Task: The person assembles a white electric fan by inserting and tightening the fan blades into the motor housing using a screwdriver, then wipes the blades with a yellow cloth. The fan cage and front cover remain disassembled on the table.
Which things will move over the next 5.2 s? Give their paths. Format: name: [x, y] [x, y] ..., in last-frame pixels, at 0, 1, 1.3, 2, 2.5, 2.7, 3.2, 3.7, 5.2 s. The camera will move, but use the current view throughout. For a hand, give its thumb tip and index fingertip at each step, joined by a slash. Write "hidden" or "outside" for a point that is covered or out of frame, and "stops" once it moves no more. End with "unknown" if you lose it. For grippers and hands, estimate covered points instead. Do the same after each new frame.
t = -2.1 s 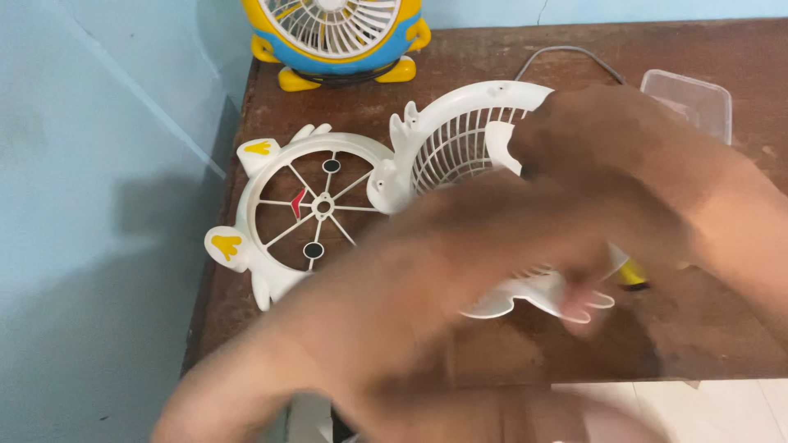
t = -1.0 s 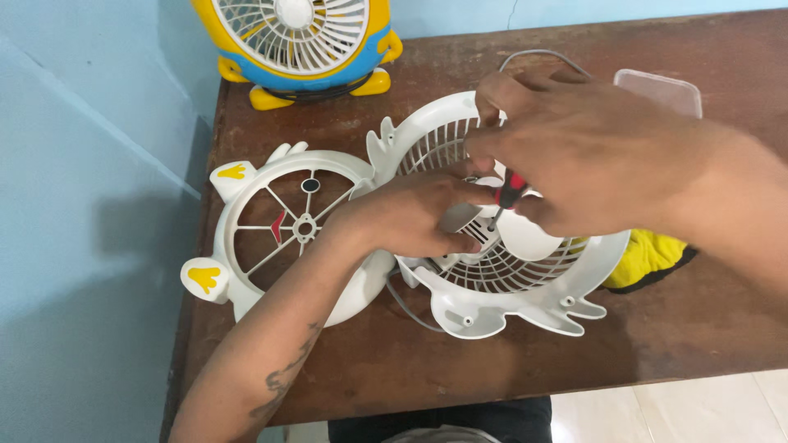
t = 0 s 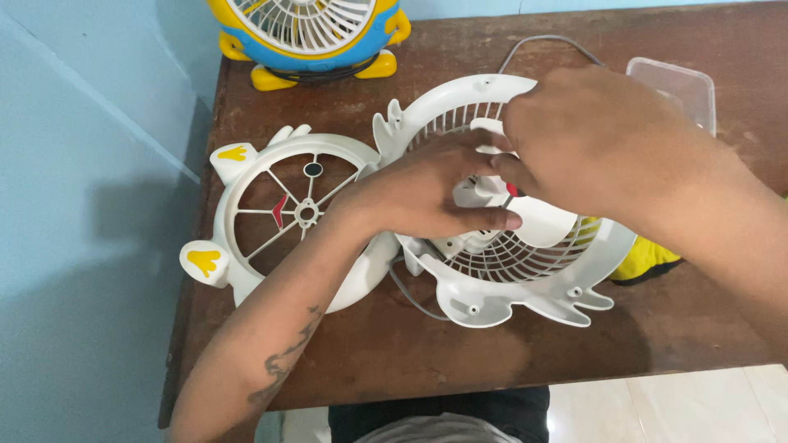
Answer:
red and black screwdriver: [512, 188] [522, 160] [517, 151] [530, 154] [540, 161] [538, 149] [527, 166] [515, 159] [515, 205]
left hand: [508, 231]/[516, 185] [523, 214]/[525, 163] [521, 211]/[507, 167] [521, 207]/[523, 122] [527, 205]/[508, 127] [518, 200]/[504, 131] [533, 212]/[511, 141] [515, 209]/[537, 157] [479, 244]/[497, 164]
right hand: [497, 167]/[533, 148] [504, 184]/[518, 158] [505, 186]/[493, 132] [500, 175]/[522, 122] [518, 196]/[517, 156] [509, 185]/[529, 157] [534, 164]/[530, 120] [506, 156]/[523, 108] [526, 200]/[525, 190]

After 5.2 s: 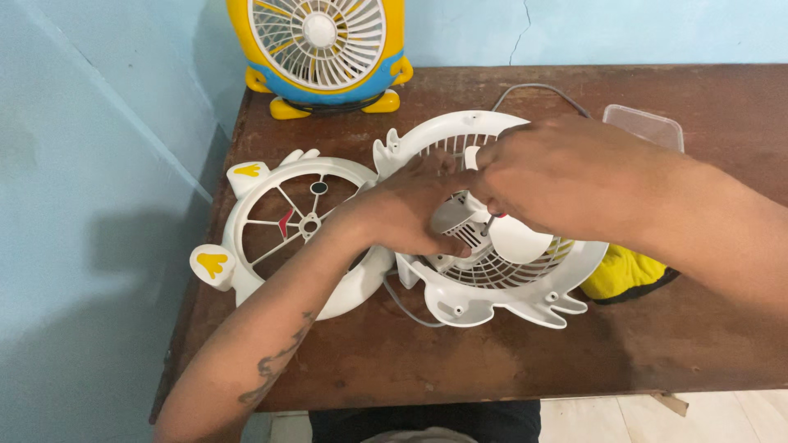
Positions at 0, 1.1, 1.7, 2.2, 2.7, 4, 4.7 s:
red and black screwdriver: [497, 214] [488, 214] [499, 213] [510, 198] [523, 183] stops
left hand: [466, 253]/[483, 181] [462, 265]/[484, 186] [464, 244]/[493, 195] [478, 256]/[496, 185] [518, 236]/[512, 165] [545, 203]/[553, 147] [527, 188]/[539, 149]
right hand: [506, 209]/[506, 202] [500, 220]/[512, 192] [516, 209]/[497, 201] [507, 217]/[493, 184] [516, 216]/[509, 187] [506, 225]/[506, 207] [494, 223]/[505, 207]

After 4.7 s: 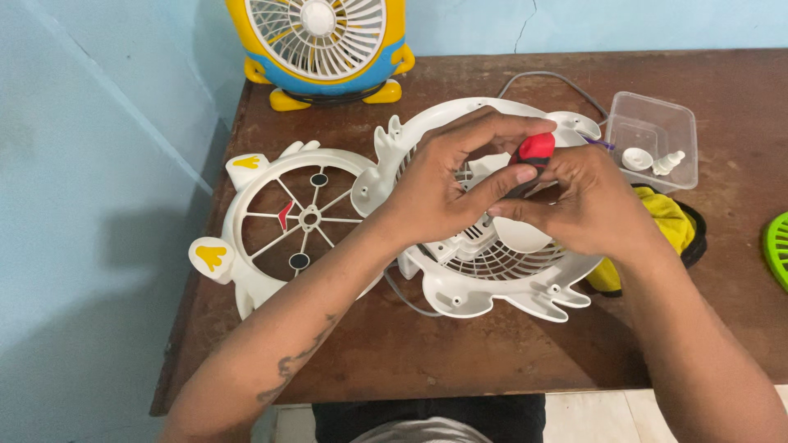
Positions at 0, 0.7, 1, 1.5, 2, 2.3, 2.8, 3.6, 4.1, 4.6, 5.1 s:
red and black screwdriver: [527, 166] [524, 166] [558, 154] [557, 125] [489, 180] [480, 196] [467, 198] [474, 200] [468, 212] [473, 200] [474, 208]
white fan housing with motor and blades: [489, 206] [489, 206] [487, 206] [485, 219] [482, 227] [486, 228] [489, 227] [494, 225] [492, 225] [491, 223] [495, 210]
left hand: [528, 174]/[541, 133] [536, 183]/[531, 146] [456, 177]/[459, 126] [408, 203]/[383, 157] [409, 216]/[411, 177] [432, 274]/[483, 189] [436, 246]/[470, 207] [456, 251]/[480, 205] [449, 279]/[477, 211] [450, 277]/[480, 217] [471, 267]/[481, 209]
right hand: [496, 213]/[507, 196] [503, 212]/[506, 196] [520, 189]/[519, 174] [535, 157]/[540, 124] [476, 216]/[475, 184] [473, 227]/[464, 172] [476, 223]/[457, 195] [494, 220]/[472, 195] [468, 208]/[510, 189] [477, 220]/[463, 195] [489, 223]/[459, 205]

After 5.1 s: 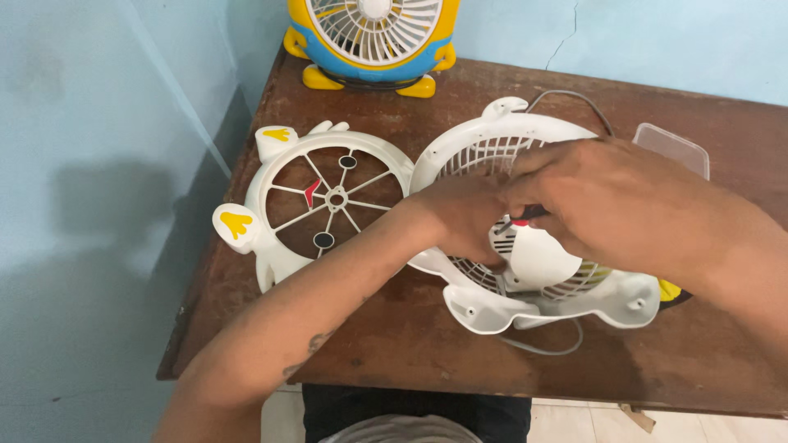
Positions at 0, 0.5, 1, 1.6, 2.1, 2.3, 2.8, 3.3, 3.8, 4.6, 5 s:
red and black screwdriver: [526, 215] [518, 214] [531, 209] [525, 212] [530, 208] [526, 211] [543, 185] [543, 172] [550, 169] [544, 168] [533, 174]
white fan housing with motor and blades: [522, 220] [525, 219] [524, 218] [526, 216] [528, 219] [526, 220] [537, 222] [536, 220] [533, 217] [540, 220] [541, 219]
left hand: [498, 273]/[513, 218] [475, 244]/[510, 192] [473, 164]/[481, 142] [473, 155]/[474, 123] [483, 243]/[515, 205] [497, 244]/[525, 207] [533, 238]/[523, 198] [522, 218]/[536, 193] [530, 219]/[519, 194] [528, 212]/[524, 196] [526, 212]/[520, 194]
right hand: [540, 232]/[510, 210] [525, 212]/[536, 197] [559, 210]/[529, 203] [539, 212]/[543, 193] [552, 217]/[523, 198] [544, 218]/[537, 198] [540, 215]/[528, 189] [524, 202]/[538, 170] [525, 200]/[532, 153] [522, 184]/[538, 155] [516, 193]/[529, 158]

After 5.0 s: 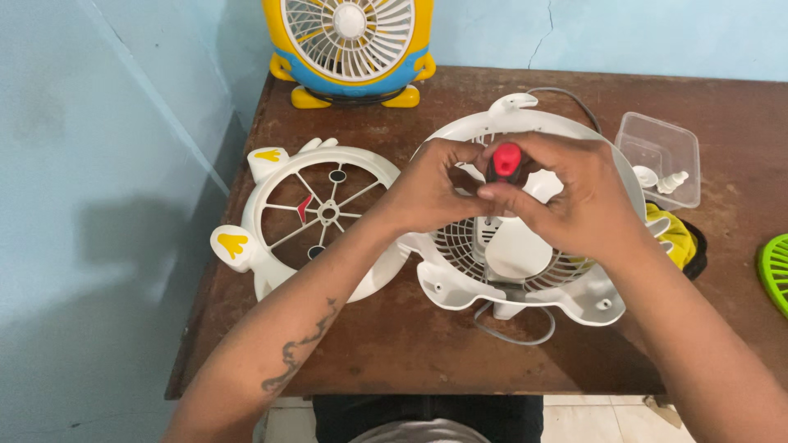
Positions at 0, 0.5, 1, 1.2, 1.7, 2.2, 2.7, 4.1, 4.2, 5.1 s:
red and black screwdriver: [502, 167] [515, 153] [507, 152] [504, 160] [512, 159] [513, 172] [507, 170] [523, 163] [520, 177] [569, 177]
left hand: [505, 205]/[498, 188] [505, 200]/[495, 188] [509, 194]/[485, 182] [511, 202]/[485, 190] [509, 207]/[497, 194] [521, 216]/[494, 189] [506, 207]/[501, 185] [513, 216]/[515, 196] [518, 236]/[523, 194] [563, 229]/[551, 194]
right hand: [489, 187]/[497, 152] [493, 172]/[516, 157] [501, 182]/[506, 124] [509, 173]/[504, 125] [502, 181]/[508, 132] [513, 176]/[506, 137] [500, 178]/[500, 146] [510, 183]/[516, 138] [519, 181]/[528, 135] [563, 191]/[566, 143]

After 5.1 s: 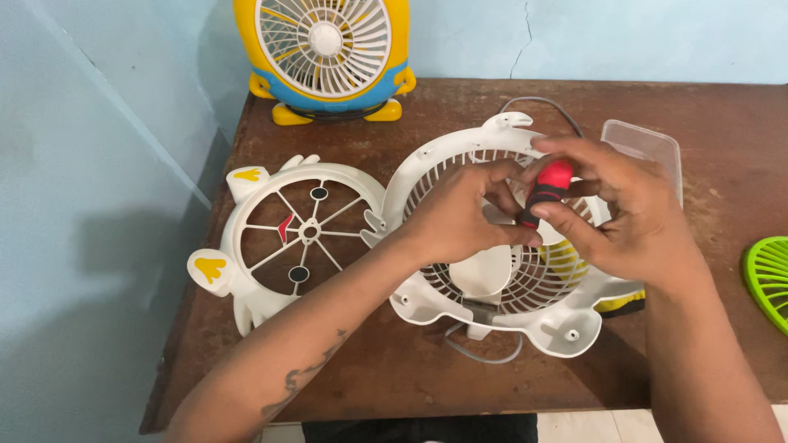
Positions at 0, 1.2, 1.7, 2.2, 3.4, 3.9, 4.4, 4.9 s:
red and black screwdriver: [543, 196] [561, 224] [539, 199] [505, 210] [497, 235] [507, 230] [501, 238] hidden
white fan housing with motor and blades: [502, 231] [491, 227] [488, 199] [494, 200] [494, 197] [497, 197] stops
left hand: [541, 246]/[529, 211] [481, 307]/[524, 244] [470, 259]/[509, 210] [453, 193]/[440, 116] [489, 259]/[491, 181] [485, 259]/[521, 187] [478, 256]/[493, 215] [493, 261]/[503, 224]
right hand: [539, 209]/[538, 162] [558, 225]/[563, 205] [520, 210]/[536, 172] [501, 225]/[502, 204] [486, 230]/[518, 203] [504, 233]/[518, 213] [535, 240]/[495, 221] [516, 248]/[518, 213]

